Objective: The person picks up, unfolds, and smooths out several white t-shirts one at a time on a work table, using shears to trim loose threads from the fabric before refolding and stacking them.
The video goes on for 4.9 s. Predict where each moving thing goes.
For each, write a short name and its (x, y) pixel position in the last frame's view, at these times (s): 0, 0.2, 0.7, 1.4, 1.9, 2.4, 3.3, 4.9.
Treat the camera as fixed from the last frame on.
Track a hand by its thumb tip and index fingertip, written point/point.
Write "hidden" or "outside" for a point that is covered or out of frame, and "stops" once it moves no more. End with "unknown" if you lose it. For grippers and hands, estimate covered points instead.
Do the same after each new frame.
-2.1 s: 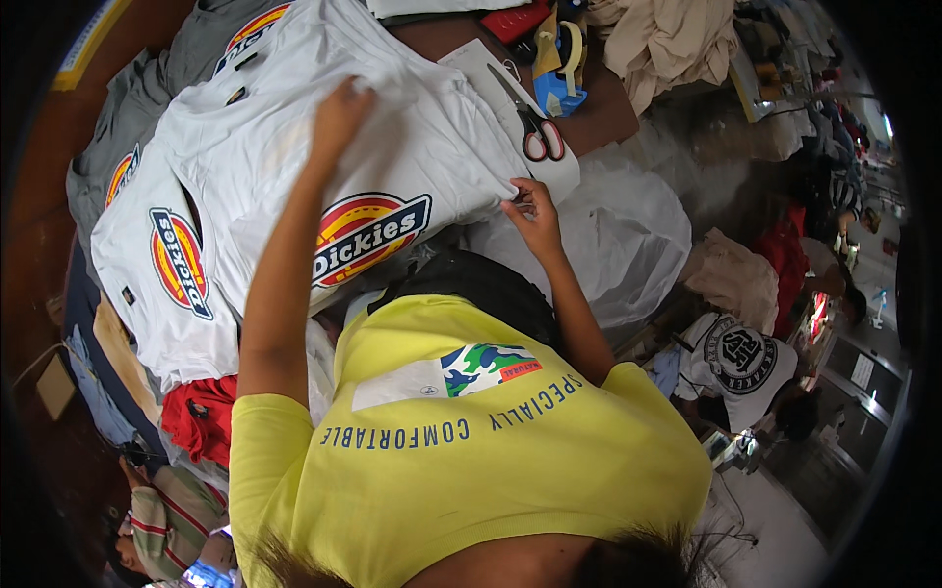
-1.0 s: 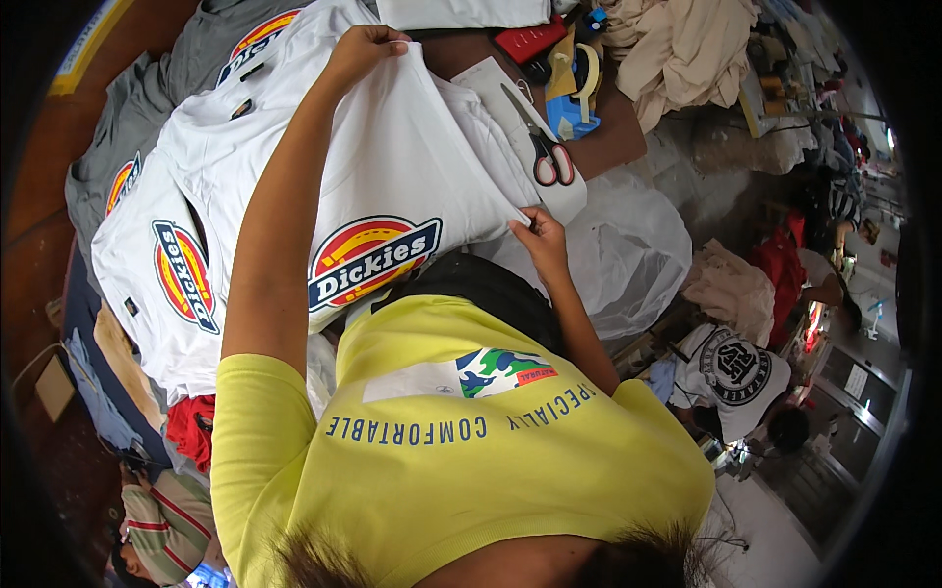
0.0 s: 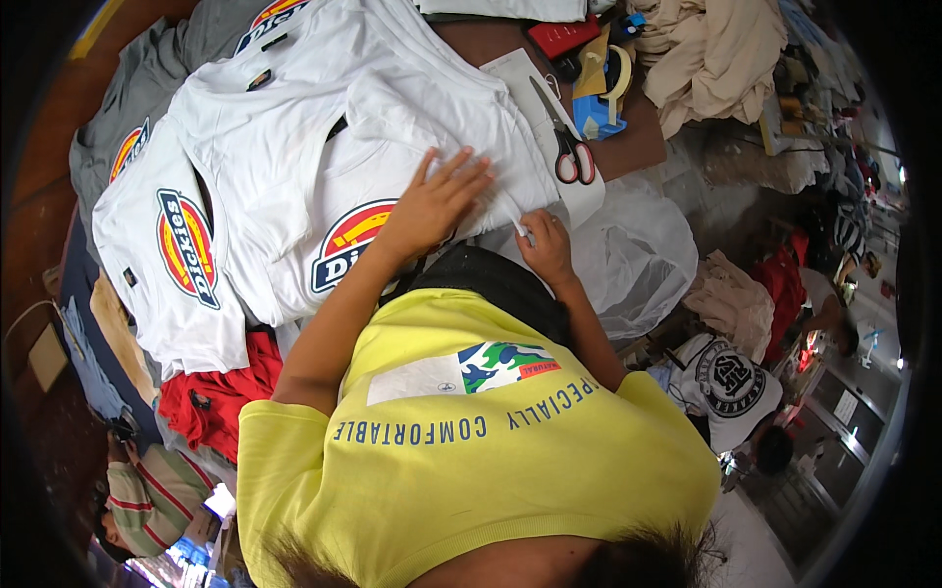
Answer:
left hand: (471, 205)/(484, 172) (470, 192)/(474, 144) (430, 150)/(423, 104) (323, 255)/(307, 241) (248, 152)/(233, 144) (247, 133)/(231, 130) (229, 125)/(231, 138) unknown
right hand: (521, 236)/(524, 222) (522, 236)/(524, 222) (523, 238)/(524, 226) (440, 213)/(433, 183) (430, 56)/(442, 27) (416, 52)/(422, 39) (410, 40)/(418, 34) unknown

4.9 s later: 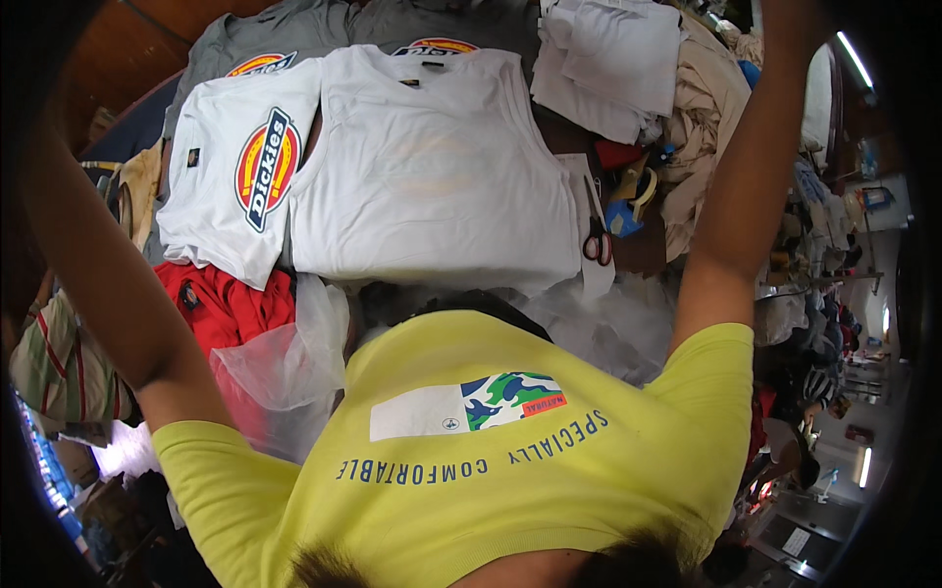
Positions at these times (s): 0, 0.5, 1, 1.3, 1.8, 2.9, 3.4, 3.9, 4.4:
white Dickies sleeveless t-shirt: hidden (436, 163) (436, 171) (435, 175) (435, 183) (431, 167) (429, 161) (433, 156) (468, 242)

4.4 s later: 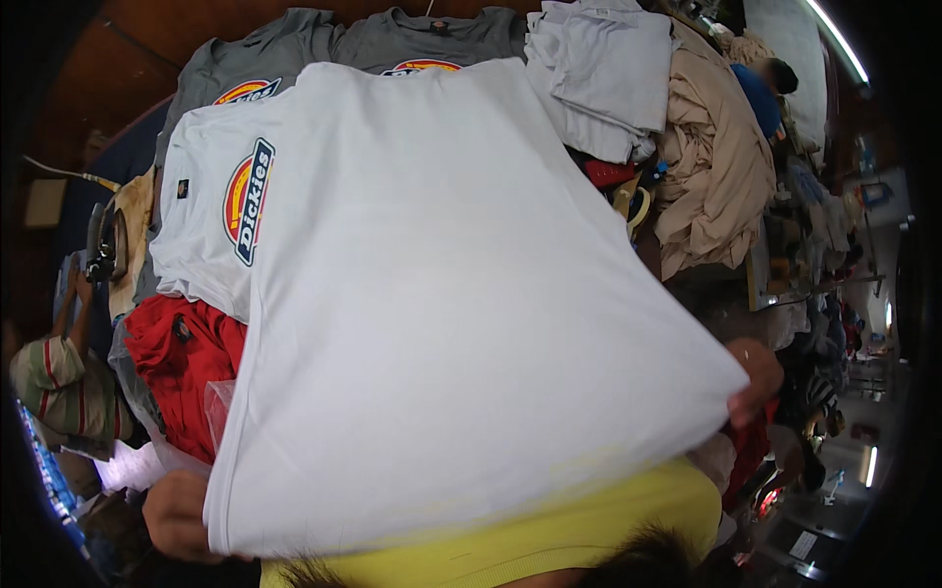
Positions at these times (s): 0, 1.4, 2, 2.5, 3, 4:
white Dickies sleeveless t-shirt: (442, 287) (423, 265) (421, 247) stops
left hand: (241, 528)/(227, 518) (301, 330)/(294, 324) (333, 154)/(324, 156) (402, 247)/(401, 226) (352, 187)/(340, 158) (512, 279)/(515, 239)
right hand: (727, 359)/(731, 338) (564, 310)/(569, 306) (470, 148)/(483, 144) (441, 245)/(436, 210) (466, 183)/(469, 152) (465, 134)/(475, 132)

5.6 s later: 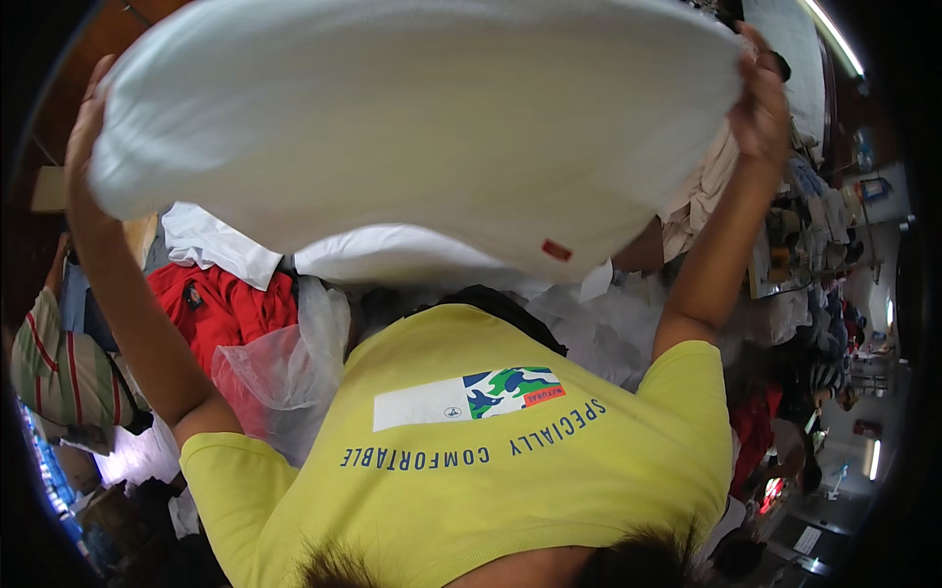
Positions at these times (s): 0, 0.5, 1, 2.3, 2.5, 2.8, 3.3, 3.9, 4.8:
white Dickies sleeveless t-shirt: (419, 110) (392, 35) (440, 211) stops
left hand: (102, 94)/(118, 62) (172, 39)/(168, 30) (309, 279)/(292, 264) (373, 117)/(363, 111) (375, 125)/(375, 111) (459, 241)/(455, 210) (394, 147)/(385, 116) (381, 107)/(373, 101) (532, 252)/(541, 213)
right hand: (748, 61)/(736, 30) (676, 24)/(675, 11) (576, 260)/(579, 256) (507, 118)/(515, 116) (512, 128)/(518, 117) (477, 200)/(479, 172) (496, 144)/(505, 121) (502, 121)/(514, 117) (504, 107)/(510, 106)

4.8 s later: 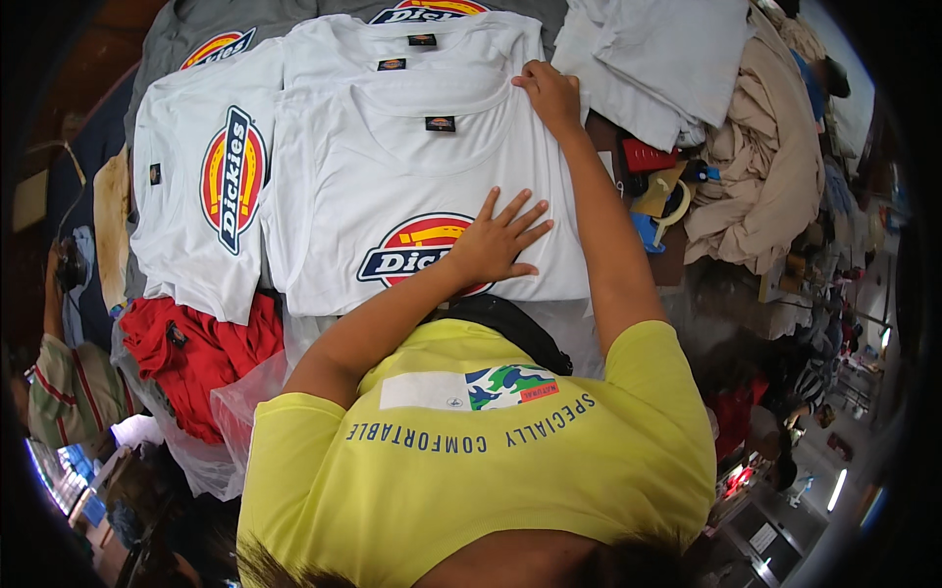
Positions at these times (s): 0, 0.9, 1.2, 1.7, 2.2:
left hand: (536, 269)/(551, 224) (292, 287)/(289, 291) (283, 280)/(290, 290) (285, 280)/(286, 283) (299, 281)/(293, 264)
right hand: (518, 79)/(526, 76) (582, 264)/(576, 270) (582, 266)/(580, 269) (582, 281)/(582, 284) (579, 267)/(586, 252)

